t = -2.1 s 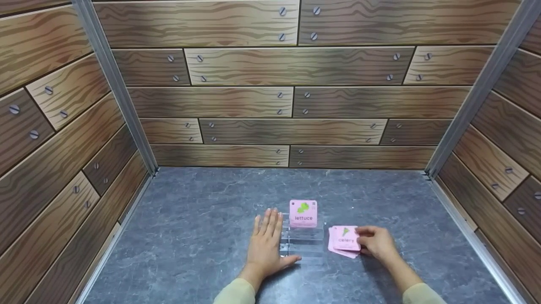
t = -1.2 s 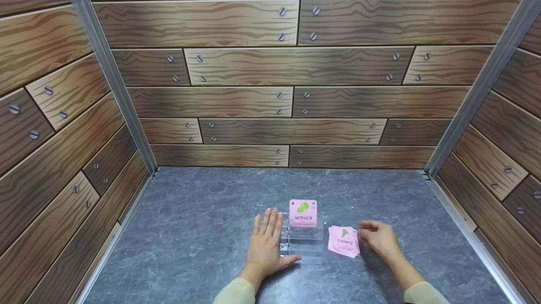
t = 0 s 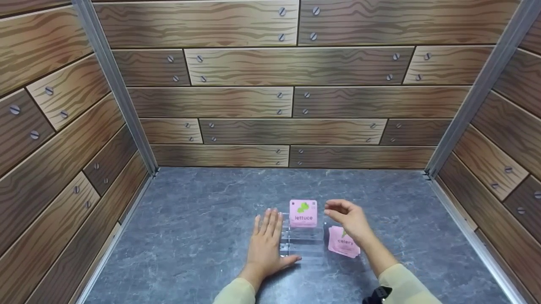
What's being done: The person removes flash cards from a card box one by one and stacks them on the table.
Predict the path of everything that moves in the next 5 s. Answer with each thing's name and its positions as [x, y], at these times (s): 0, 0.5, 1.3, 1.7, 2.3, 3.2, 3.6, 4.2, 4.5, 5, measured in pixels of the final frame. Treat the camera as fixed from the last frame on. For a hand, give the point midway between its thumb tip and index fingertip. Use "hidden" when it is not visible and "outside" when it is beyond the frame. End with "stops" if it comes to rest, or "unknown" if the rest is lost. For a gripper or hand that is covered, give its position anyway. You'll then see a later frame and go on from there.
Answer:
pink lettuce flash card: [303, 213] [303, 213] [304, 213] [304, 213] [306, 213] [308, 211] [308, 211] [308, 211] [309, 210] [314, 201]
right hand: [332, 210] [322, 212] [318, 213] [318, 213] [319, 212] [322, 210] [321, 210] [321, 210] [324, 209] [329, 201]

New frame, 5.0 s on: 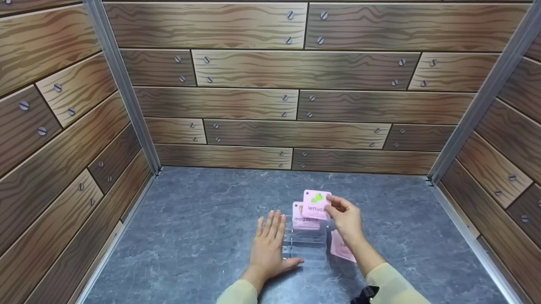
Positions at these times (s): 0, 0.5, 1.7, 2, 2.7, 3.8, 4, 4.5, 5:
pink lettuce flash card: [317, 204] [321, 203] [338, 203] [341, 205] [347, 212] [350, 231] [350, 233] [350, 237] [349, 239]
right hand: [332, 205] [337, 202] [354, 204] [358, 206] [364, 213] [366, 230] [366, 232] [364, 236] [363, 238]

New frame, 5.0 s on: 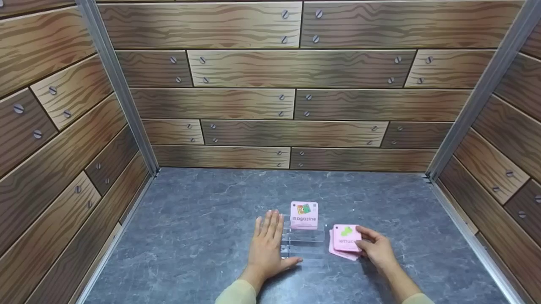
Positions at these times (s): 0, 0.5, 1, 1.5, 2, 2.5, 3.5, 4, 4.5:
right hand: [362, 236] [362, 237] [361, 238] [362, 239] [362, 239] [363, 238] [366, 233] [362, 223] [349, 215]

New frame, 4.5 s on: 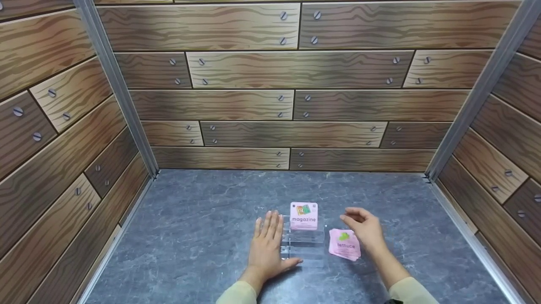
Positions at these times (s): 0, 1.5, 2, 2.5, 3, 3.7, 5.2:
pink magazine flash card: [304, 216] [304, 216] [304, 216] [304, 215] [304, 216] [304, 216] [319, 209]
right hand: [349, 215] [320, 216] [319, 215] [318, 214] [317, 214] [318, 214] [332, 206]

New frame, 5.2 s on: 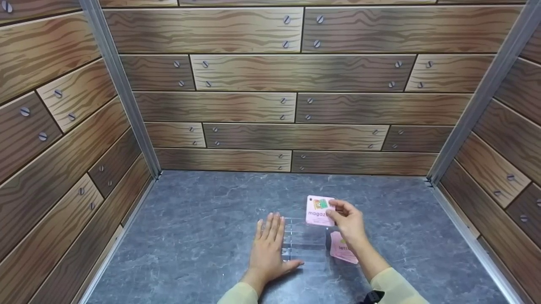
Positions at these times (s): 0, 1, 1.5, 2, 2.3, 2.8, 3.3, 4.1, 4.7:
pink magazine flash card: [320, 211] [335, 215] [342, 217] [348, 223] [348, 229] [348, 234] [348, 239] stops
right hand: [334, 209] [350, 214] [356, 216] [362, 221] [361, 226] [361, 231] [359, 235] stops

